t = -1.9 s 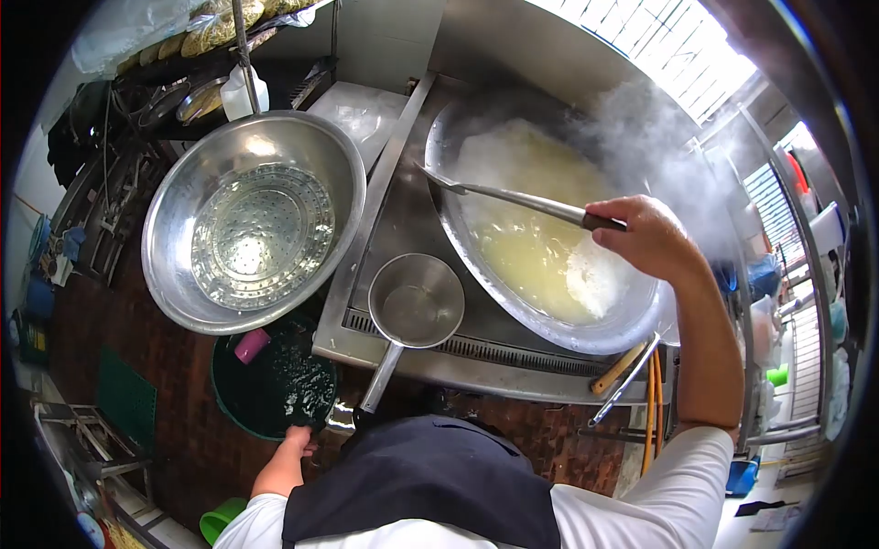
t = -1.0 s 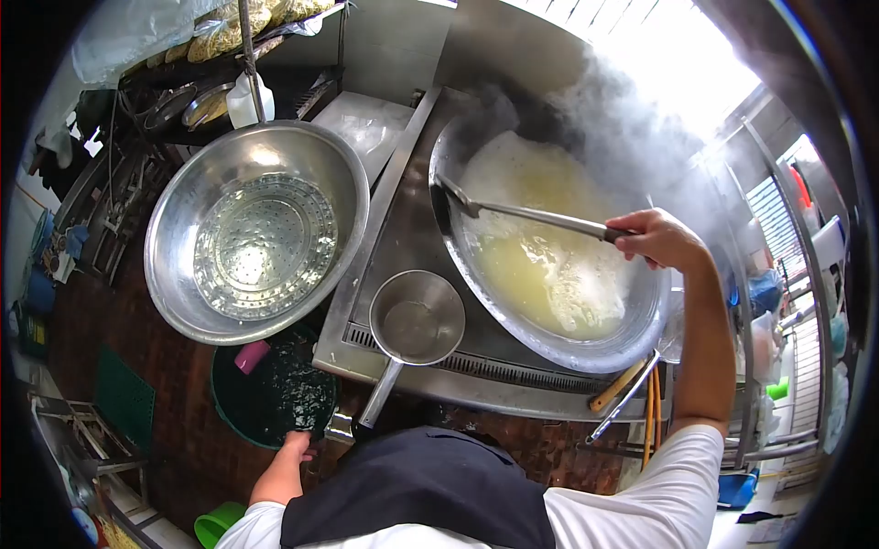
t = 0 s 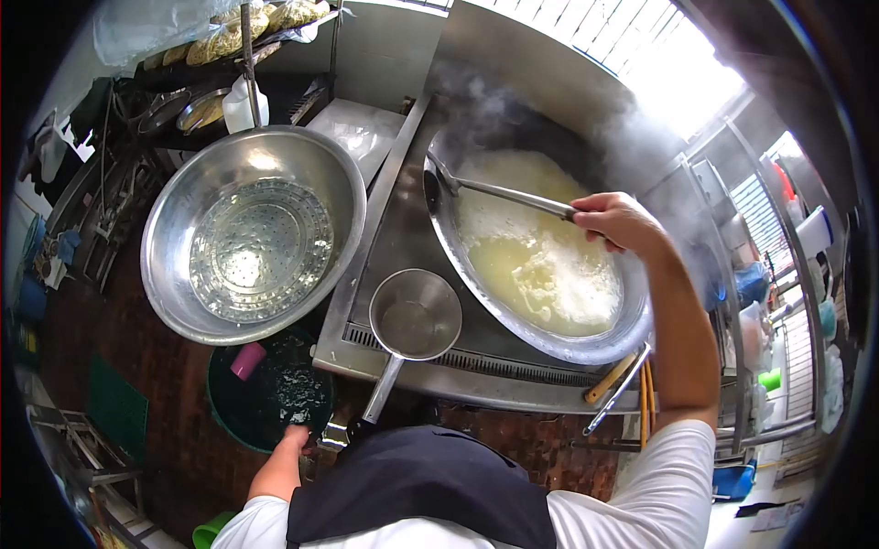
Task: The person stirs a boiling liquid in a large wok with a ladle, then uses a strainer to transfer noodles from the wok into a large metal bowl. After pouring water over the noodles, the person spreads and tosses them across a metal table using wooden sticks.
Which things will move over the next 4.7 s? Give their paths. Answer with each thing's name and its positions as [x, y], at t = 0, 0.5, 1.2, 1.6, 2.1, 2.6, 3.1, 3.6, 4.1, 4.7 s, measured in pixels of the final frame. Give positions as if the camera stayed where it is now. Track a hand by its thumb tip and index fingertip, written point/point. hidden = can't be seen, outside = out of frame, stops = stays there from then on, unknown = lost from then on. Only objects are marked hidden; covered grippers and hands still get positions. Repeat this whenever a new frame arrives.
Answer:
long metal spatula: [516, 196] [525, 222] [540, 196] [498, 202] [542, 251] [533, 221] [563, 230] [564, 334] [578, 382] [697, 428]
left hand: [311, 425]/[313, 429] [312, 417]/[315, 420] [324, 407]/[328, 410] [313, 422]/[312, 428] [307, 419]/[310, 422] [313, 444]/[311, 449] [343, 435]/[344, 435] [305, 427]/[311, 434] [343, 440]/[341, 445] [453, 454]/[443, 453]
right hand: [580, 218]/[575, 211] [578, 232]/[571, 230] [598, 227]/[590, 219] [519, 222]/[517, 225] [619, 261]/[610, 255] [552, 226]/[549, 225] [569, 247]/[568, 245] [586, 404]/[595, 389] [591, 440]/[586, 426] [698, 477]/[705, 466]

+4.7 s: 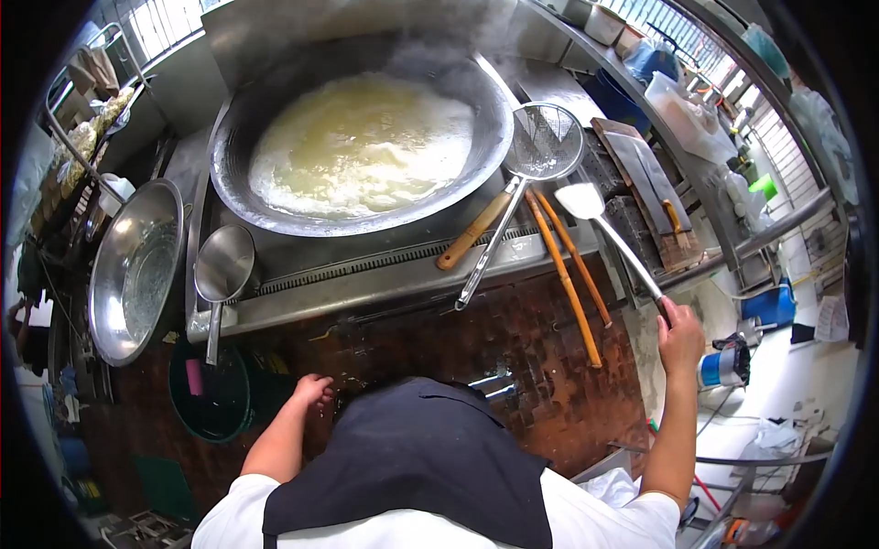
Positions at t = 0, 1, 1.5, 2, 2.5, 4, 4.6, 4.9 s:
steel dipper pot with handle: [225, 268] [225, 268] [225, 269] [180, 335] [219, 387] [111, 337] [194, 409] [213, 414]
large perforated steel bowl: [137, 272] [137, 272] [137, 272] [137, 272] [137, 272] [139, 284] [161, 278] [160, 276]
left hand: [331, 379]/[329, 382] [288, 454]/[294, 461] [235, 488]/[240, 492] [238, 508]/[246, 512] [195, 502]/[201, 507] [153, 329]/[159, 319] [101, 352]/[101, 343] [108, 356]/[107, 346]
right hand: [663, 318]/[666, 298] [376, 287]/[376, 277] [202, 305]/[207, 320] [186, 388]/[194, 382] [223, 423]/[232, 416] [104, 389]/[107, 384] [183, 440]/[189, 440] [203, 437]/[209, 436]

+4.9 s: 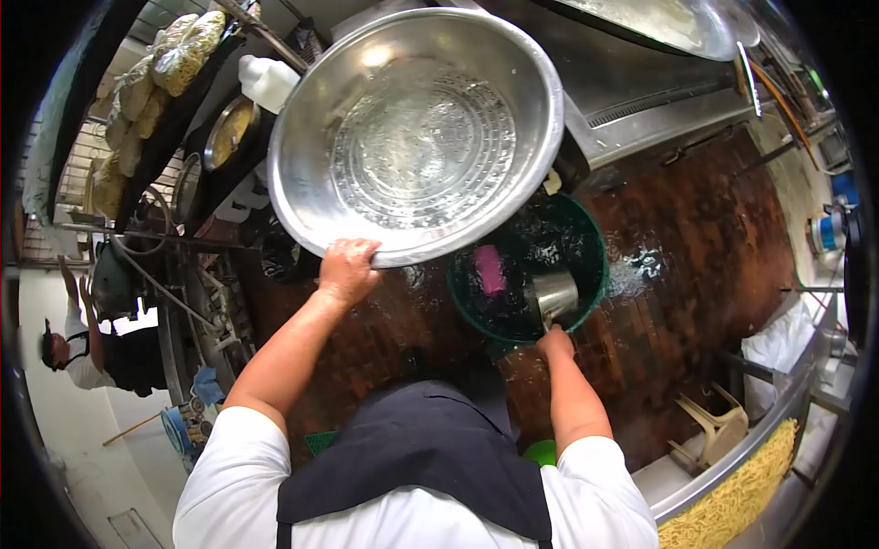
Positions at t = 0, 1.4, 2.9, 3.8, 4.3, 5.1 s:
steel dipper pot with handle: [552, 298] [462, 269] [531, 283] [498, 262] [511, 208] [558, 288]
large perforated steel bowl: [416, 137] [405, 139] [414, 137] [371, 118] [322, 58] [357, 73]
left hand: [377, 265]/[377, 245] [304, 240]/[301, 232] [387, 269]/[386, 251] [358, 206]/[372, 199] [146, 34]/[159, 46] [193, 93]/[197, 102]
right hand: [544, 338]/[551, 333] [446, 378]/[469, 357] [519, 312]/[521, 319] [492, 401]/[490, 361] [473, 271]/[490, 265] [534, 334]/[545, 335]

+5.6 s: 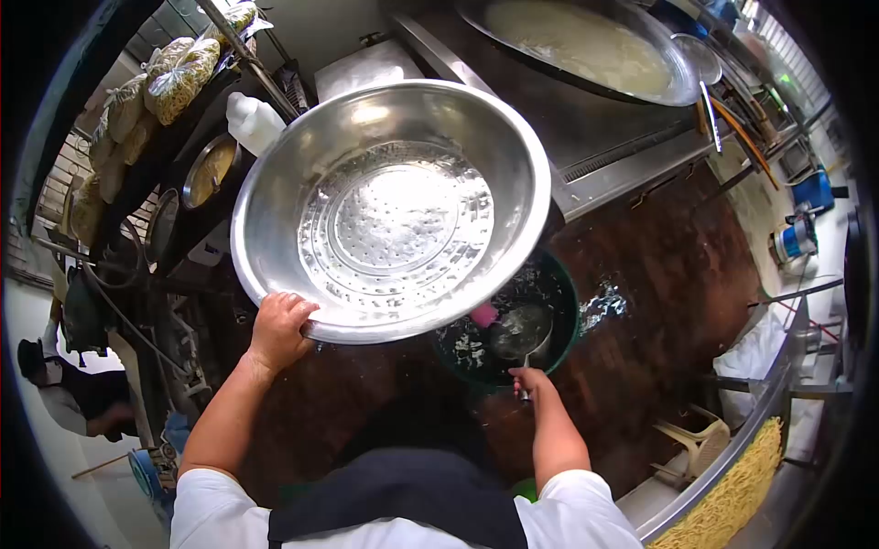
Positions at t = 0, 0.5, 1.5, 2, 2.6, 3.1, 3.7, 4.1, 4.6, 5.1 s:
steel dipper pot with handle: [522, 334] [581, 311] [625, 119] [642, 145] [594, 112] [581, 121] [547, 310] [515, 312] [575, 285] [645, 78]
large perforated steel bowl: [393, 211] [396, 189] [416, 183] stops
left hand: [309, 325]/[313, 311] [324, 308]/[326, 279] [461, 411]/[447, 405] [592, 262]/[592, 268] [644, 151]/[635, 155] [628, 160]/[608, 159] [579, 347]/[573, 347] [549, 337]/[536, 336] [609, 320]/[603, 323] [690, 120]/[684, 119]
right hand: [508, 372]/[514, 378] [574, 386]/[571, 377] [627, 149]/[629, 156] [675, 192]/[659, 189] [618, 130]/[613, 136] [597, 128]/[593, 132] [673, 211]/[671, 210] [693, 263]/[693, 263] [691, 236]/[687, 236] [720, 176]/[722, 184]

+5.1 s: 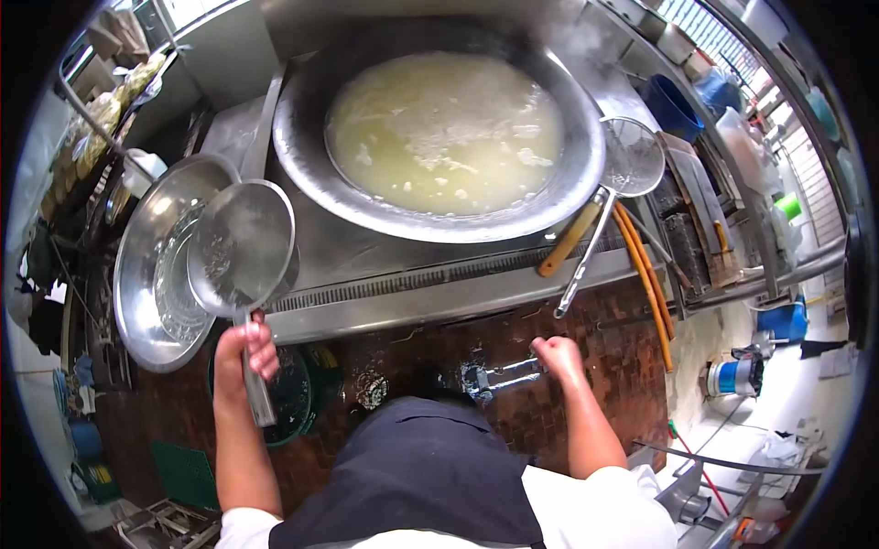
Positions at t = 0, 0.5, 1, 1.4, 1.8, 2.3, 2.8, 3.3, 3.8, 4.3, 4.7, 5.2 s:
steel dipper pot with handle: [243, 253] [328, 128] [303, 95] [253, 235] [281, 254] stops
wire strainer with steel handle: [611, 196] [612, 197] [619, 196] [649, 182] [643, 125] [530, 124] [419, 159] [422, 163] [515, 100] [540, 105] [436, 125] [396, 148]
left hand: [250, 327]/[256, 320] [348, 165]/[346, 171] [305, 159]/[304, 141] [276, 293]/[279, 291] [292, 299]/[293, 298] [250, 400]/[234, 390] [325, 466]/[327, 473] [306, 440]/[301, 438] [300, 402]/[300, 411] [313, 408]/[313, 413] [319, 426]/[322, 432] [302, 392]/[302, 399]
right hand: [535, 344]/[542, 353] [569, 281]/[581, 290] [588, 270]/[589, 265] [612, 273]/[617, 276] [616, 234]/[616, 243] [547, 175]/[551, 182] [454, 215]/[461, 215] [470, 267]/[469, 263] [540, 210]/[532, 204] [562, 159]/[567, 152] [460, 169]/[464, 167] [465, 217]/[453, 219]

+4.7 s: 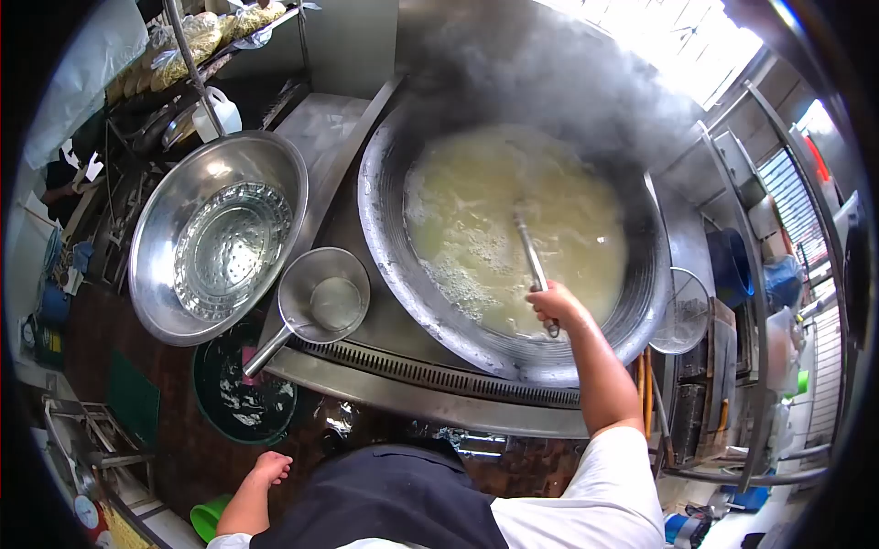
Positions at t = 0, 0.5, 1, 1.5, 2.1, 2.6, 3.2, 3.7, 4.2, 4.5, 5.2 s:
wire strainer with steel handle: [523, 231] [486, 261] [604, 251] [560, 252] [475, 247] [654, 272] [537, 337] [424, 382] [213, 339] [117, 403] [97, 363]
left hand: [291, 460]/[291, 464] [288, 425]/[284, 429] [290, 427]/[288, 431] [292, 452]/[291, 456] [278, 438]/[276, 440] [303, 416]/[295, 420] [301, 457]/[301, 462] [259, 485]/[261, 488] [256, 516]/[257, 527] [222, 512]/[226, 521] [157, 483]/[162, 492]
right hand: [530, 299]/[535, 296] [520, 375]/[507, 365] [593, 345]/[589, 341] [556, 318]/[558, 320] [515, 352]/[499, 342] [643, 367]/[643, 361] [562, 435]/[564, 425] [478, 498]/[464, 481] [339, 510]/[339, 475] [191, 490]/[190, 472] [118, 408]/[121, 404]

